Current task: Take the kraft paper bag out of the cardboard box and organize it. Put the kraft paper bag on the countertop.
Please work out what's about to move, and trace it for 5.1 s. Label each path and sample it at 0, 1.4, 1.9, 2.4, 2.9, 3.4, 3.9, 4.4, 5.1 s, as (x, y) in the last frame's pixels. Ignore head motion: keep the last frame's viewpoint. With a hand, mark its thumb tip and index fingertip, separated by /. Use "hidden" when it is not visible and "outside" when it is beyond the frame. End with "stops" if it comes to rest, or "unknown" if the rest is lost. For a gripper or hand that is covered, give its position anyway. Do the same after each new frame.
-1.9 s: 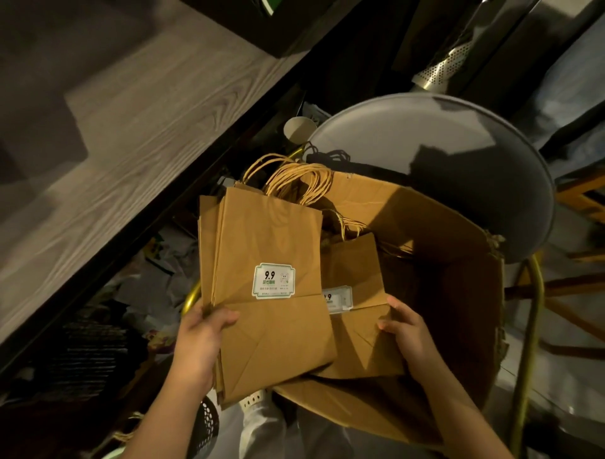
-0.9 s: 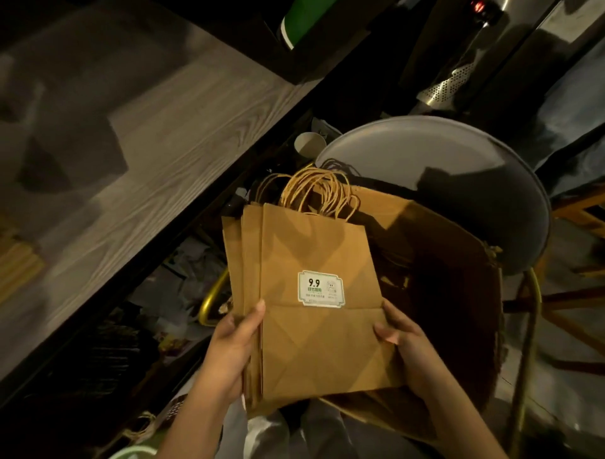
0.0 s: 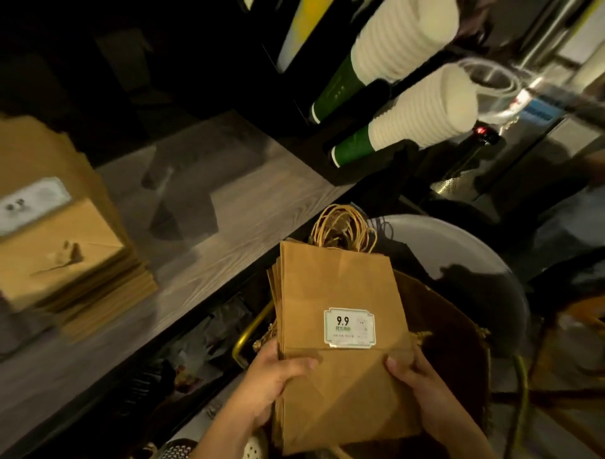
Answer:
stack of wide kraft paper bags: (344, 345) (251, 174) (232, 178) (220, 194) (212, 187) stops
left hand: (323, 371)/(314, 335) (195, 197)/(160, 154) (188, 193)/(145, 174) (191, 200)/(148, 194) (217, 197)/(189, 170) (289, 245)/(285, 209) (337, 349)/(324, 311) (333, 358)/(310, 325) (327, 373)/(316, 371)
right hand: (383, 359)/(390, 332) (262, 190)/(298, 162) (257, 182)/(274, 148) (243, 186)/(259, 166) (254, 172)/(271, 150) (325, 234)/(331, 205) (382, 341)/(385, 317) (386, 379)/(393, 358) (370, 377)/(374, 371)

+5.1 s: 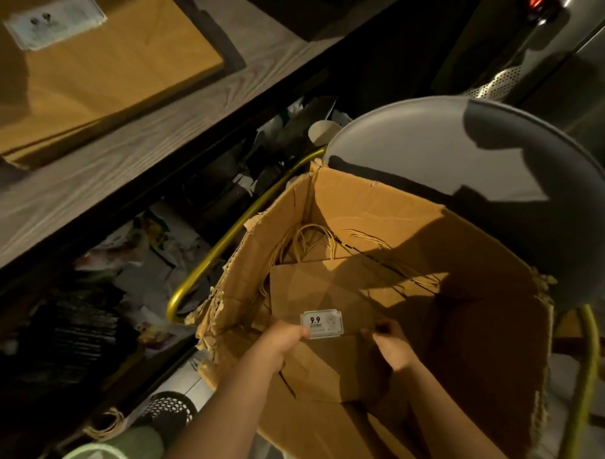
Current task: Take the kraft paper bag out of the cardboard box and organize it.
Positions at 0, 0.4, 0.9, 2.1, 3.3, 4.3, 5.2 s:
stack of wide kraft paper bags: (323, 329) (343, 328) (315, 310) (294, 310) (318, 311) (279, 312) (297, 312)
wide kraft paper bag: hidden hidden (384, 330) (361, 319) (320, 311) hidden hidden
wide kraft paper bag: hidden hidden hidden hidden (393, 317) (353, 314) (453, 310)
left hand: (309, 335)/(297, 331) (319, 335)/(312, 316) (295, 299)/(298, 286) (279, 303)/(276, 284) (293, 297)/(295, 283) (257, 306)/(259, 291) (269, 302)/(272, 295)
right hand: (368, 334)/(374, 327) (374, 342)/(377, 329) (388, 321)/(386, 308) (403, 304)/(396, 282) (381, 344)/(385, 326) (371, 308)/(380, 309) (511, 336)/(532, 320)

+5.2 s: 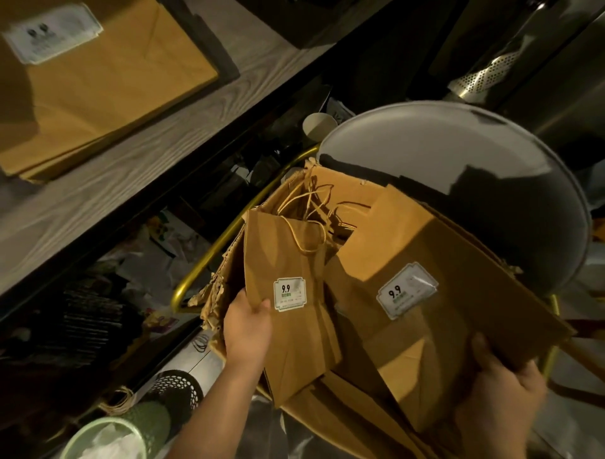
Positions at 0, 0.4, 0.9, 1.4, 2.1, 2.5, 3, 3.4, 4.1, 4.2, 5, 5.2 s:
stack of wide kraft paper bags: (291, 303) (282, 309) (304, 308) (278, 306) (273, 309) (275, 308) (274, 312) (278, 314) (277, 316) (277, 317) (290, 309) (290, 318)
wide kraft paper bag: (430, 303) (371, 290) (323, 307) hidden hidden hidden hidden hidden hidden hidden hidden hidden
wide kraft paper bag: hidden hidden hidden (356, 310) (346, 308) (344, 304) (339, 303) (370, 310) (370, 311) (390, 311) (366, 324) (348, 331)
left hand: (266, 295)/(268, 288) (282, 294)/(280, 285) (300, 300)/(289, 284) (266, 298)/(273, 289) (262, 303)/(265, 289) (261, 303)/(264, 289) (260, 305)/(265, 290) (264, 306)/(268, 292) (268, 304)/(273, 295) (266, 306)/(272, 296) (272, 291)/(283, 290) (284, 309)/(287, 296)
right hand: (478, 326)/(496, 313) (414, 325)/(421, 317) (346, 334)/(360, 330) (391, 343)/(401, 342) (362, 324)/(369, 329) (358, 319)/(356, 325) (351, 313)/(348, 325) (397, 328)/(401, 322) (396, 323)/(392, 314) (415, 325)/(411, 317) (407, 326)/(415, 309) (387, 333)/(389, 319)

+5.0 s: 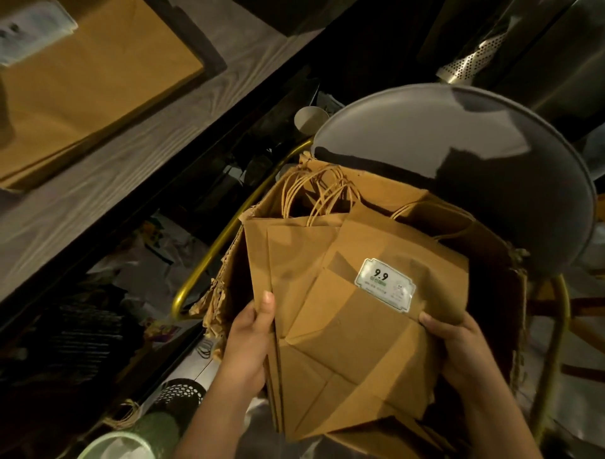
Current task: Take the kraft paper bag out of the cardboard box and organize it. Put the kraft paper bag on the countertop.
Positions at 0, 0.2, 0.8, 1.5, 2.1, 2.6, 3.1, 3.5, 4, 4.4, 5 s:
stack of wide kraft paper bags: (295, 308) (296, 317) (333, 336) (297, 346) (309, 321) (311, 316) (344, 326) (348, 326) (373, 297) hidden hidden
wide kraft paper bag: (373, 317) (356, 326) (337, 336) hidden hidden hidden hidden hidden hidden hidden hidden
wide kraft paper bag: hidden hidden hidden (362, 299) (370, 297) (426, 298) (368, 325) (353, 325) hidden hidden hidden
left hand: (275, 290)/(286, 288) (289, 308)/(291, 295) (294, 309)/(293, 296) (273, 329)/(269, 319) (286, 308)/(285, 297) (285, 301)/(284, 292) (295, 301)/(297, 293) (307, 309)/(303, 294) (270, 266)/(276, 242) unknown
right hand: (415, 317)/(422, 299) (395, 325)/(396, 311) (369, 327)/(373, 307) (383, 313)/(394, 305) (400, 304)/(404, 291) (492, 290)/(497, 264) (421, 279)/(419, 267) (402, 290)/(402, 273) (440, 265)/(482, 168) unknown

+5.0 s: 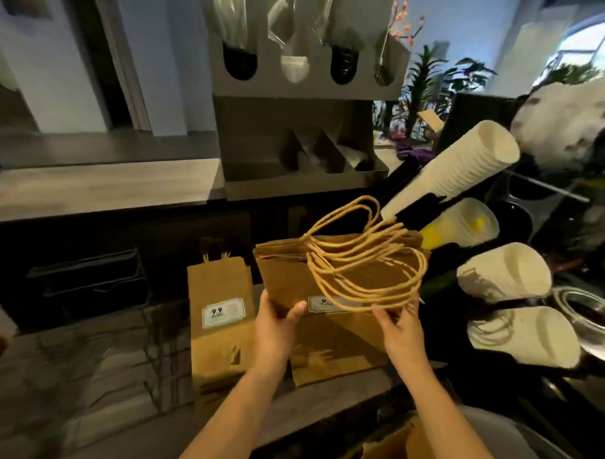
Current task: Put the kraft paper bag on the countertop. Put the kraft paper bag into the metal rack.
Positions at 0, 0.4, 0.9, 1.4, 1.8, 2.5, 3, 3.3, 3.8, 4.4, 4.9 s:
stack of wide kraft paper bags: (336, 360) (336, 360) hidden hidden hidden (332, 324) (350, 289) (312, 266) (191, 213) (60, 225) (88, 274)
stack of wide kraft paper bags: (338, 293) (341, 309) (324, 320) (324, 320) (323, 321) (333, 327) hidden hidden hidden hidden hidden
left hand: (305, 300)/(286, 282) (312, 320)/(296, 300) (310, 327)/(284, 314) (314, 328)/(282, 309) (307, 339)/(281, 332) (316, 326)/(296, 338) (324, 300)/(296, 289) (280, 285)/(245, 271) (159, 241)/(123, 226) (27, 262)/outside (46, 308)/(14, 290)
right hand: (372, 304)/(388, 281) (353, 330)/(389, 313) (347, 334)/(371, 316) (354, 333)/(375, 317) (355, 335)/(379, 330) (358, 327)/(381, 334) (383, 309)/(394, 298) (348, 286)/(359, 268) (235, 237)/(255, 219) (117, 254)/(134, 227) (131, 296)/(152, 269)

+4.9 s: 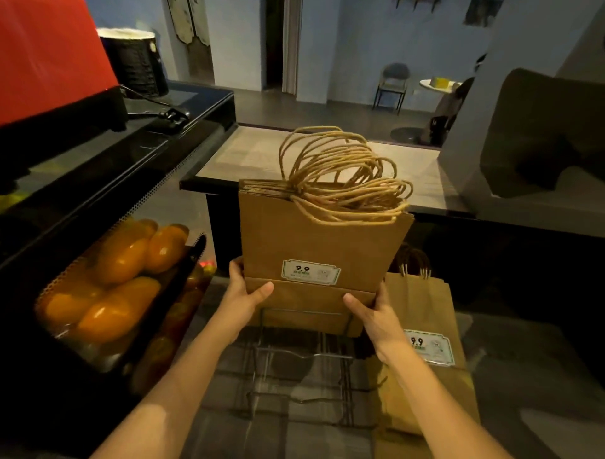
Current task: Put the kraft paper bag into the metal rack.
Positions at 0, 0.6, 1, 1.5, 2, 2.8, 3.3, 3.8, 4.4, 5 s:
stack of wide kraft paper bags: (317, 260) (308, 281) stops
stack of narrow kraft paper bags: (427, 350) (427, 350) (427, 350) (427, 350) (425, 354) (442, 364) (468, 360) (431, 367) (463, 366) (472, 345)
left hand: (275, 281)/(249, 251) (280, 291)/(258, 262) (273, 307)/(228, 282) (421, 378)/(398, 337) (414, 357)/(379, 328) (430, 358)/(390, 322) (476, 369)/(421, 314) (431, 386)/(375, 342) (462, 384)/(423, 328) (453, 365)/(415, 287)
right hand: (343, 295)/(362, 269) (346, 304)/(365, 276) (397, 331)/(411, 299) (478, 368)/(484, 341) (456, 364)/(457, 342) (453, 362)/(452, 356) (477, 362)/(481, 349) (441, 364)/(450, 351) (473, 367)/(489, 354) (479, 344)/(496, 309)

